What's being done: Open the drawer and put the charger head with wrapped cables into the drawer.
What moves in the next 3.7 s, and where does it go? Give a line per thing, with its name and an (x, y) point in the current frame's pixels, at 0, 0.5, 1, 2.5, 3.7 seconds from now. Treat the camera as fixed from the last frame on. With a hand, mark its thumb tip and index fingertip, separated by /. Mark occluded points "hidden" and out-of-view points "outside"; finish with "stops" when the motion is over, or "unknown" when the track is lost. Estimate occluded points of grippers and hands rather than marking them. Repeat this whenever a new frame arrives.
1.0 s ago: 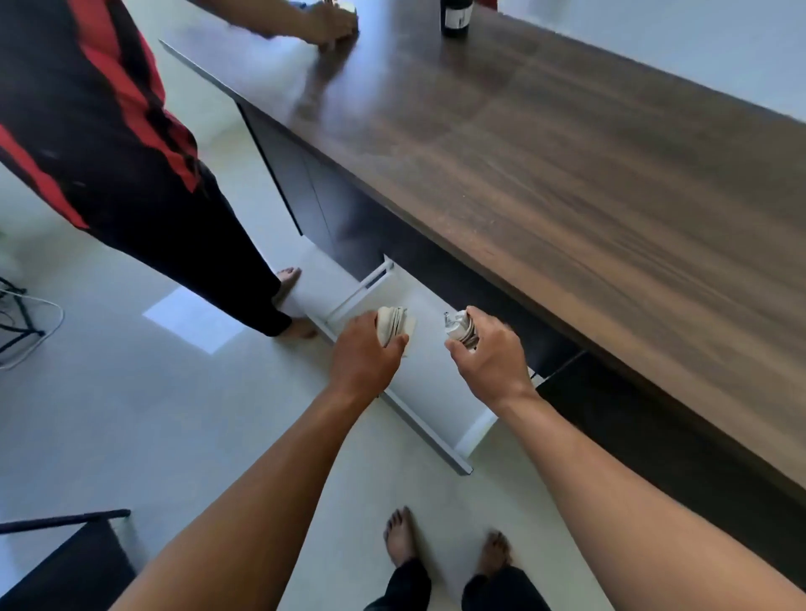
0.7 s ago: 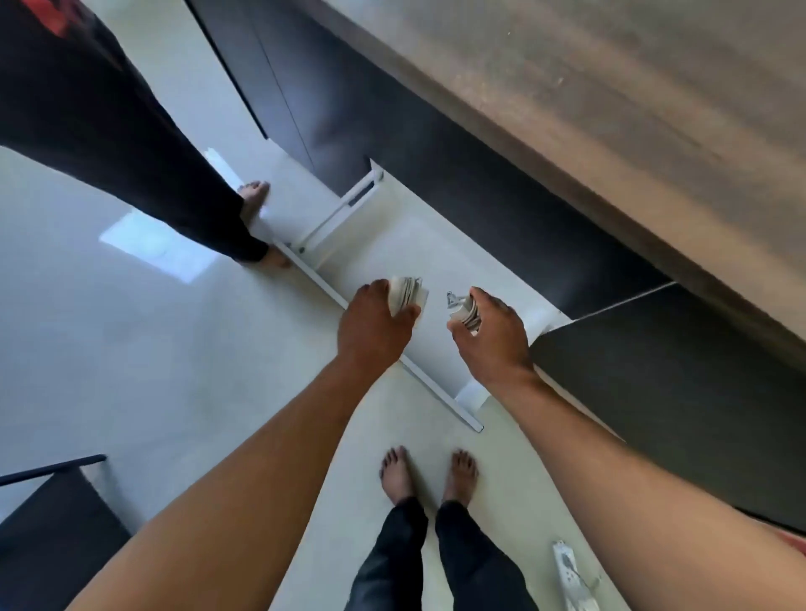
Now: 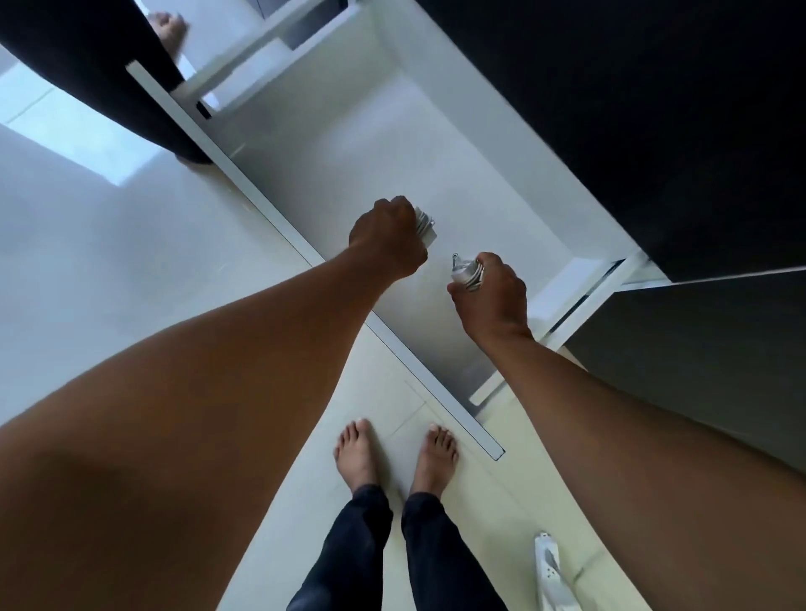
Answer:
small white charger with wrapped cable: (467, 271) (467, 272) (477, 287) (477, 287) hidden
white drawer with dark front: (384, 208) (384, 208) (384, 208) (428, 180) (490, 116)
left hand: (414, 248)/(401, 226) (417, 245)/(404, 227) (418, 271)/(407, 241) (405, 257)/(390, 241) (531, 157)/(547, 151)
right hand: (450, 287)/(472, 271) (453, 286)/(475, 271) (472, 310)/(508, 278) (487, 355)/(478, 354) (614, 249)/(610, 231)

